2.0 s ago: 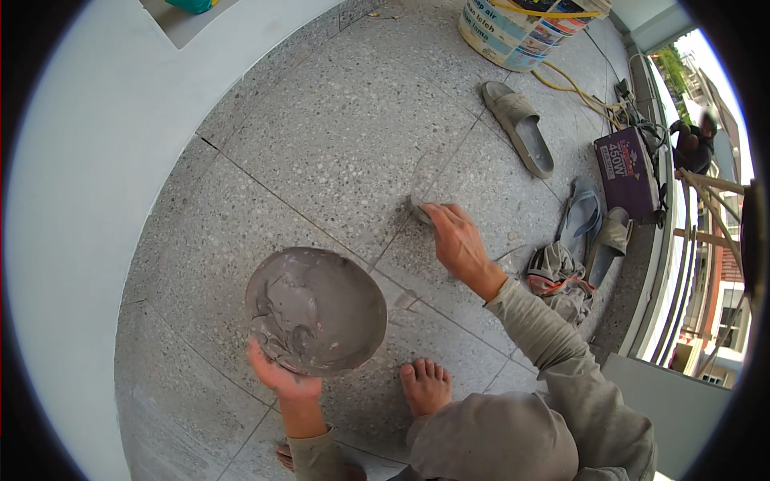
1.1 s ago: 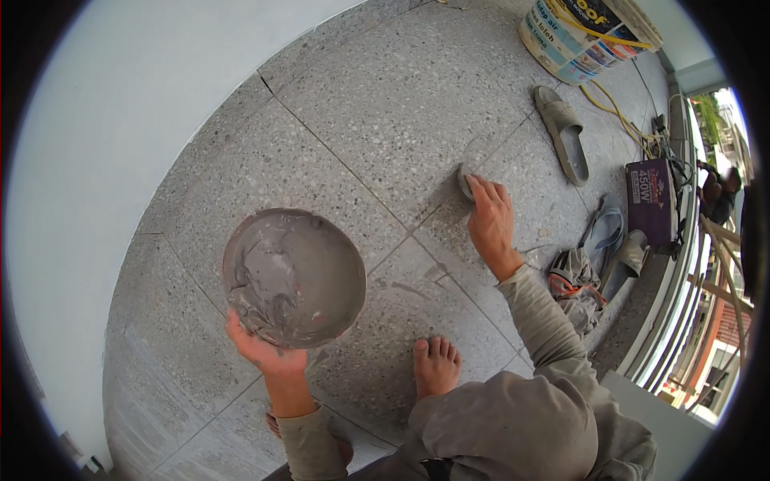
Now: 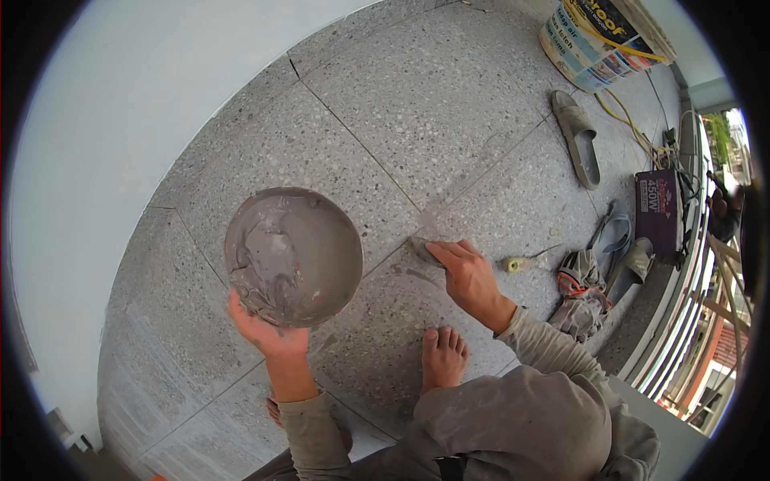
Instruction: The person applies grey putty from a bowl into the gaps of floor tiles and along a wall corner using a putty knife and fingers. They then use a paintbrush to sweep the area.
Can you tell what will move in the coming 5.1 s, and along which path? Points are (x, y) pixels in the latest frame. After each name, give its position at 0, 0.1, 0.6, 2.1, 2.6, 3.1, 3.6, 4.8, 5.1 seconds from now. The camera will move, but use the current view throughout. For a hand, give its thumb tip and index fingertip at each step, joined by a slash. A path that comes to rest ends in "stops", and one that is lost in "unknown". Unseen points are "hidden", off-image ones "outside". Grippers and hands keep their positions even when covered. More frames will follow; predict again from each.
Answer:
round bowl of grey putty: (294, 256) (295, 256) (289, 261) (342, 266) (326, 273) (319, 286) (322, 278) (301, 272) (296, 270)
flat grey putty knife: (425, 250) (436, 236) (435, 194) (337, 274) (385, 213) (401, 194) (387, 181) (322, 85) (372, 173)
left hand: (231, 285)/(251, 252) (231, 286)/(252, 252) (226, 294)/(246, 259) (282, 282)/(303, 257) (272, 290)/(292, 264) (267, 308)/(279, 283) (266, 301)/(282, 273) unknown
right hand: (451, 261)/(433, 239) (456, 248)/(438, 226) (459, 220)/(437, 198) (371, 287)/(337, 276) (396, 207)/(379, 187) (428, 191)/(404, 182) (422, 171)/(392, 168) (346, 75)/(328, 71) (404, 162)/(376, 159)

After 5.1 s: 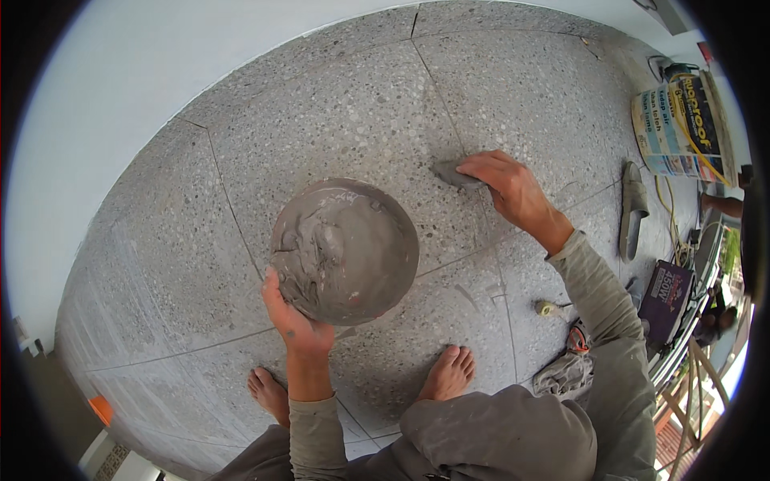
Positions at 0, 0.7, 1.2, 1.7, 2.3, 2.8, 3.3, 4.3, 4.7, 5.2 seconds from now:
round bowl of grey putty: (344, 251) (310, 259) (302, 252) (309, 252) (320, 258) (327, 260) (351, 257) (327, 270) (301, 222) (320, 186)
flat grey putty knife: (456, 173) (483, 264) (471, 211) (556, 215) (438, 55) (427, 60) (458, 159) (447, 113) (451, 94) (542, 126)
left hand: (267, 266)/(295, 234) (235, 281)/(259, 245) (224, 279)/(248, 240) (233, 279)/(256, 243) (244, 282)/(269, 245) (253, 281)/(278, 250) (270, 273)/(299, 239) (258, 287)/(282, 253) (234, 239)/(261, 205) (266, 167)/(290, 153)
right hand: (492, 176)/(467, 162) (511, 266)/(506, 243) (501, 223)/(481, 204) (557, 231)/(562, 214) (450, 71)/(449, 50) (454, 71)/(430, 52) (486, 157)/(462, 145) (449, 117)/(444, 110) (462, 81)/(457, 81) (555, 119)/(551, 115)

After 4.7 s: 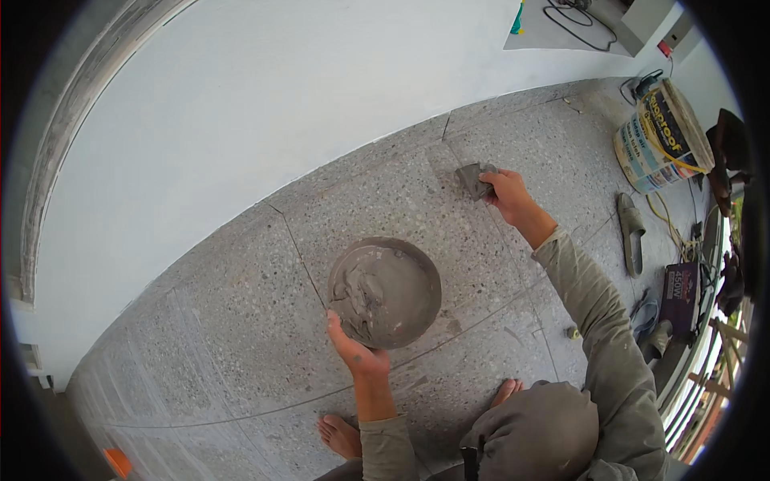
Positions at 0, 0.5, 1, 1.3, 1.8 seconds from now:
round bowl of grey putty: (384, 292) (395, 263) (395, 256) (386, 271) (366, 280)
flat grey putty knife: (476, 180) (547, 194) (486, 166) (447, 163) (439, 151)
left hand: (329, 308)/(345, 281) (350, 250)/(362, 239) (346, 250)/(355, 244) (338, 266)/(350, 256) (318, 269)/(332, 265)
right hand: (483, 169)/(479, 169) (554, 187)/(551, 184) (490, 166)/(489, 162) (448, 162)/(457, 162) (428, 151)/(447, 147)

